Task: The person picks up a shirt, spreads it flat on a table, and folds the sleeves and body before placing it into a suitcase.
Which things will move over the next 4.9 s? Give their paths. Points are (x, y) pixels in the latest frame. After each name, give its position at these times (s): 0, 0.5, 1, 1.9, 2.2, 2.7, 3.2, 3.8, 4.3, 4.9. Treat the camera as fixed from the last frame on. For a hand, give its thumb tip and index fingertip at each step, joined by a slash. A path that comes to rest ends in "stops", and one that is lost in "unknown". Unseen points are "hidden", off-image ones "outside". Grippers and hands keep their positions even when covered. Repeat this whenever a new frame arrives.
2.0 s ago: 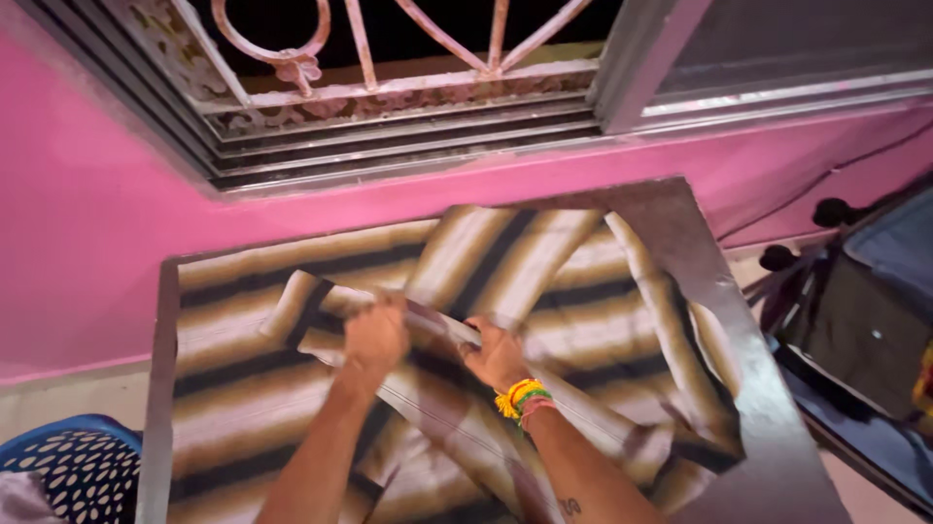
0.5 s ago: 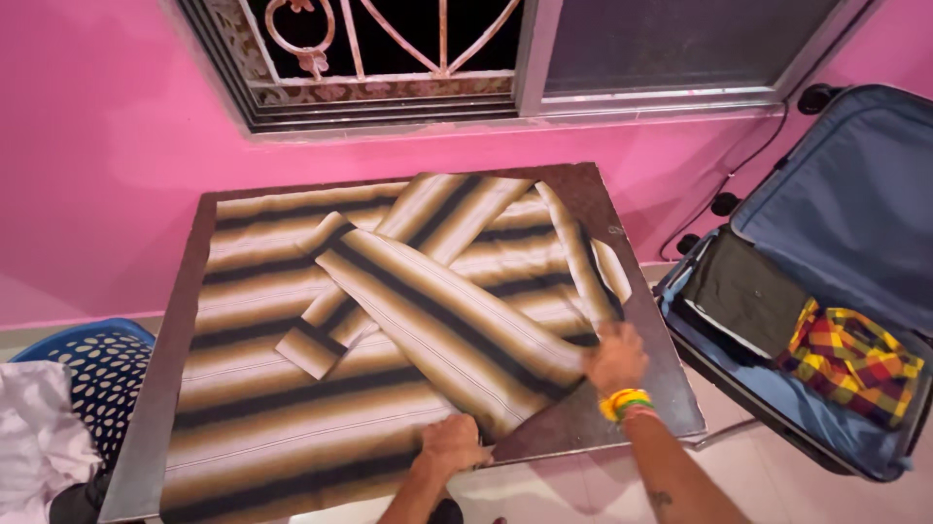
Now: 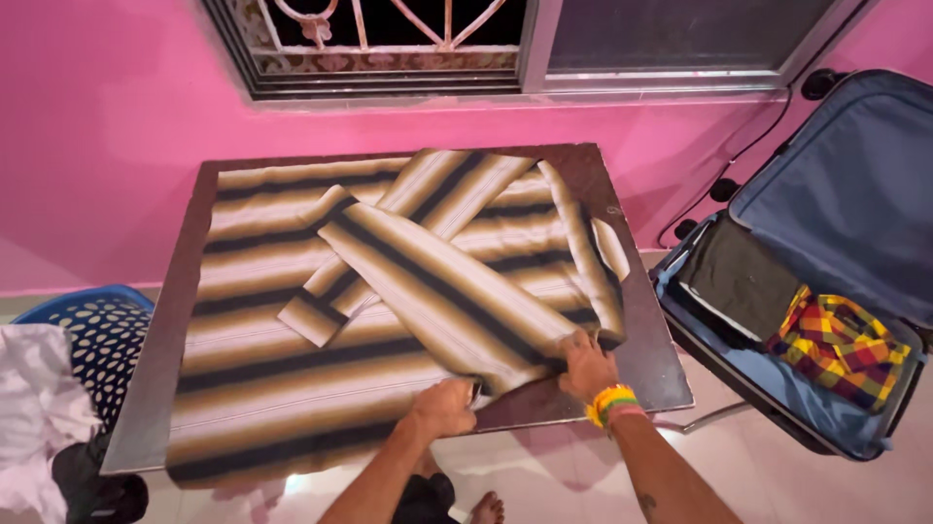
brown, white and black striped shirt: (397, 306) (399, 285) (399, 279) (406, 276) (395, 279) (387, 276) (394, 272) (398, 270) (402, 266) (404, 260)
left hand: (464, 417)/(464, 407) (460, 363)/(449, 356) (379, 329)/(377, 318) (468, 313)/(468, 282) (448, 325)/(462, 281) (443, 313)/(457, 287) (435, 333)/(448, 289) (436, 348)/(434, 295) (380, 353)/(375, 311) (313, 357)/(304, 325)
right hand: (562, 378)/(554, 341) (561, 360)/(558, 343) (573, 311)/(562, 297) (561, 291)/(564, 283) (579, 311)/(577, 292) (588, 308)/(592, 291) (496, 322)/(500, 289) (460, 338)/(469, 297) (470, 339)/(485, 297) (411, 317)/(410, 283)

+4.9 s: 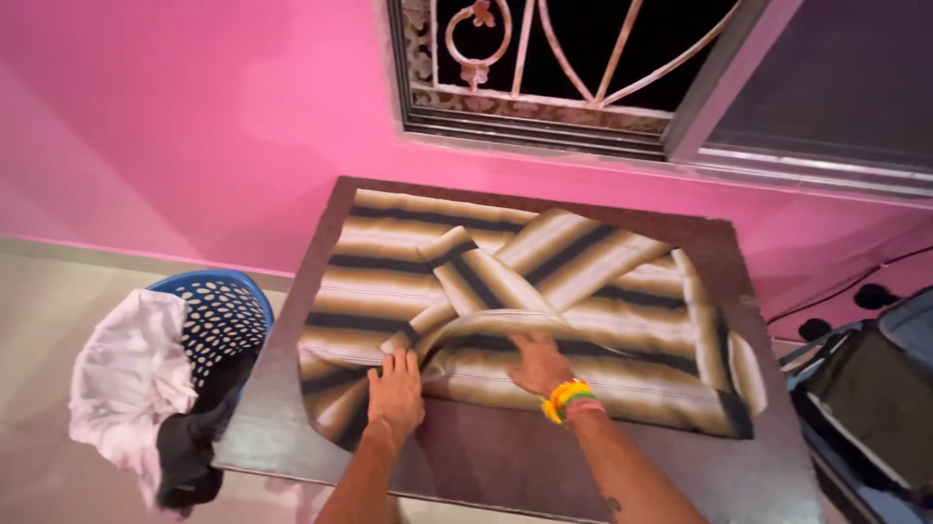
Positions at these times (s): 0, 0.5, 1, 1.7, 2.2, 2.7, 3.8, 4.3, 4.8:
brown, white and black striped shirt: (518, 313) (535, 318) (531, 319) (503, 318) (498, 340) (509, 335) (507, 333) (499, 339) (492, 334)
left hand: (412, 392)/(410, 357) (342, 353)/(343, 344) (355, 333)/(333, 325) (402, 346)/(404, 319) (470, 369)/(491, 348) (523, 385)/(537, 355) (518, 400)/(533, 347) (489, 339)/(485, 304) (444, 264)/(455, 230)
right hand: (511, 373)/(514, 336) (456, 360)/(479, 323) (444, 371)/(462, 331) (440, 395)/(459, 348) (543, 429)/(558, 385) (583, 400)/(606, 364) (634, 394)/(648, 362) (603, 339)/(606, 324) (614, 288)/(616, 261)

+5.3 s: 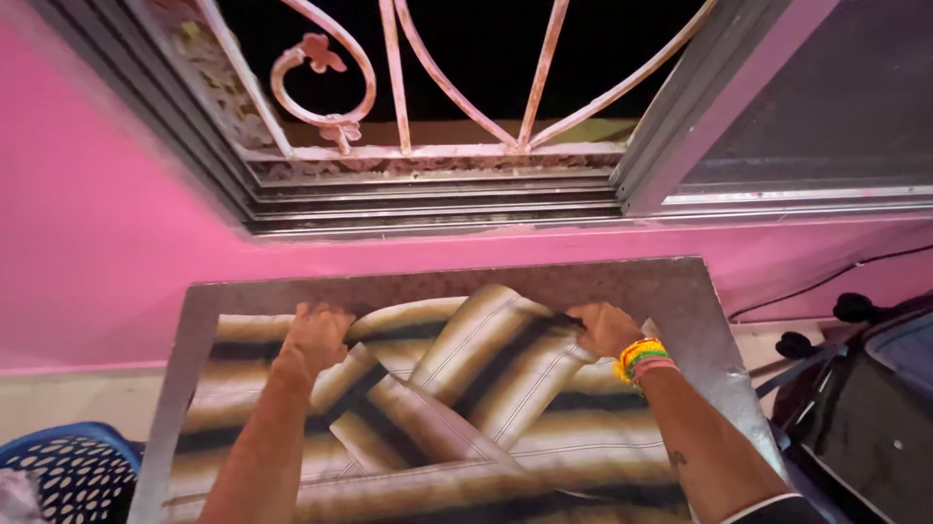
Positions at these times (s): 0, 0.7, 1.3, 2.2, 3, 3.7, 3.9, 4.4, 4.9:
brown, white and black striped shirt: (430, 419) (441, 477) (450, 501) (435, 519) (436, 493) (439, 436) (454, 433) (460, 435) (468, 411)
left hand: (343, 347)/(350, 318) (276, 434)/(281, 423) (252, 512)/(257, 498) (337, 493)/(338, 480) outside/(510, 437) (534, 481)/(517, 396) (532, 481)/(529, 434) (503, 480)/(513, 449) (403, 518)/(405, 464)
right hand: (580, 336)/(567, 313) (597, 416)/(579, 386) (620, 513)/(582, 476) outside/(617, 498) (659, 406)/(663, 413) (690, 392)/(698, 383) (585, 443)/(593, 408) (554, 471)/(547, 421) (524, 466)/(513, 420)

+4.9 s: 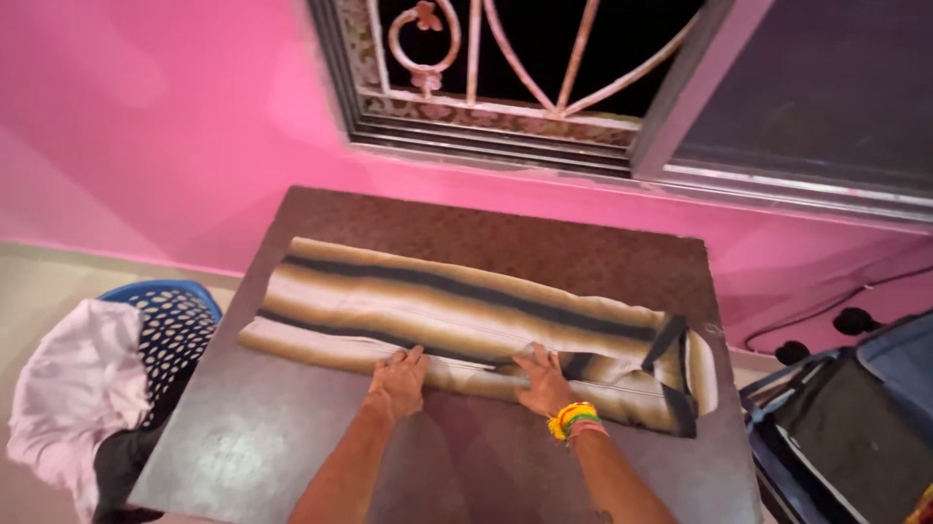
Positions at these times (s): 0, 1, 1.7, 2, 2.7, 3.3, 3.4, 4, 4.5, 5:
brown, white and black striped shirt: (481, 335) (498, 329) (495, 332) (506, 346) (505, 347) (515, 346) (514, 344) (528, 351) (516, 342) (531, 355)
left hand: (416, 398)/(425, 360) (309, 350)/(293, 331) (321, 323)/(300, 324) (323, 340)/(313, 336) (340, 308)/(338, 291) (400, 356)/(410, 337) (375, 347)/(380, 331) (370, 352)/(377, 324) (381, 355)/(386, 329) (376, 375)/(402, 341)
right hand: (519, 395)/(516, 358) (374, 349)/(369, 321) (373, 357)/(376, 349) (408, 335)/(420, 314) (390, 337)/(398, 331) (459, 350)/(476, 341) (442, 348)/(462, 328) (442, 322)/(452, 321) (403, 308)/(411, 278) (464, 286)/(466, 281)

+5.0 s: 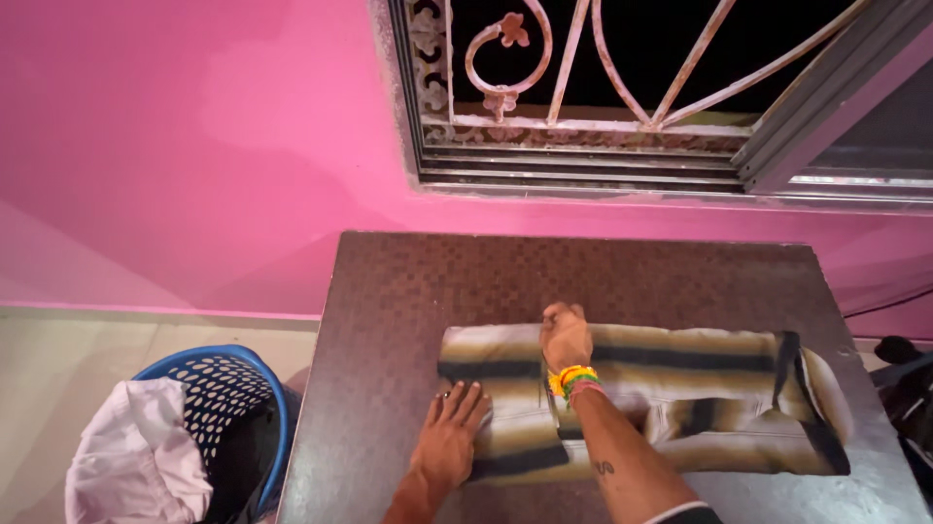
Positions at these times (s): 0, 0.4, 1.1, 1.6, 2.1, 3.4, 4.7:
brown, white and black striped shirt: (639, 402) (629, 400) (617, 402) (633, 416) (634, 417) (597, 405) (629, 406)
left hand: (461, 440)/(483, 396) (454, 389)/(467, 342) (462, 383)/(437, 378) (514, 376)/(493, 331) (527, 397)/(500, 357) (491, 387)/(474, 377) (678, 400)/(648, 344)
right hand: (539, 318)/(539, 312) (483, 388)/(484, 349) (521, 402)/(539, 372) (536, 368)/(529, 359) (602, 411)/(619, 387) (580, 420)/(585, 375) (709, 392)/(666, 375)

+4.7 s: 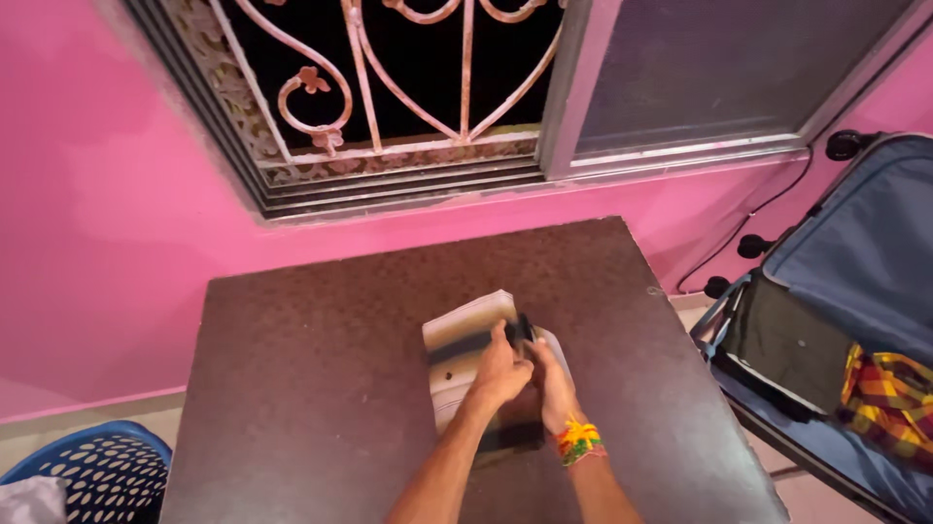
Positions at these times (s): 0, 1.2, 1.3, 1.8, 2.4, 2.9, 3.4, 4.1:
brown, white and black striped shirt: (488, 376) (506, 399) (513, 402) (586, 350) (768, 389) (890, 463) (885, 441) (822, 445)
left hand: (524, 360)/(496, 321) (465, 376)/(445, 374) (483, 380)/(479, 378) (596, 416)/(611, 371) (684, 324)/(683, 340) (831, 420)/(824, 399) (839, 397)/(810, 368) (773, 443)/(793, 396)
right hand: (541, 346)/(516, 344) (511, 380)/(521, 353) (514, 361)/(525, 347) (610, 338)/(606, 341) (864, 416)/(833, 406) outside outside (835, 465)/(851, 426)

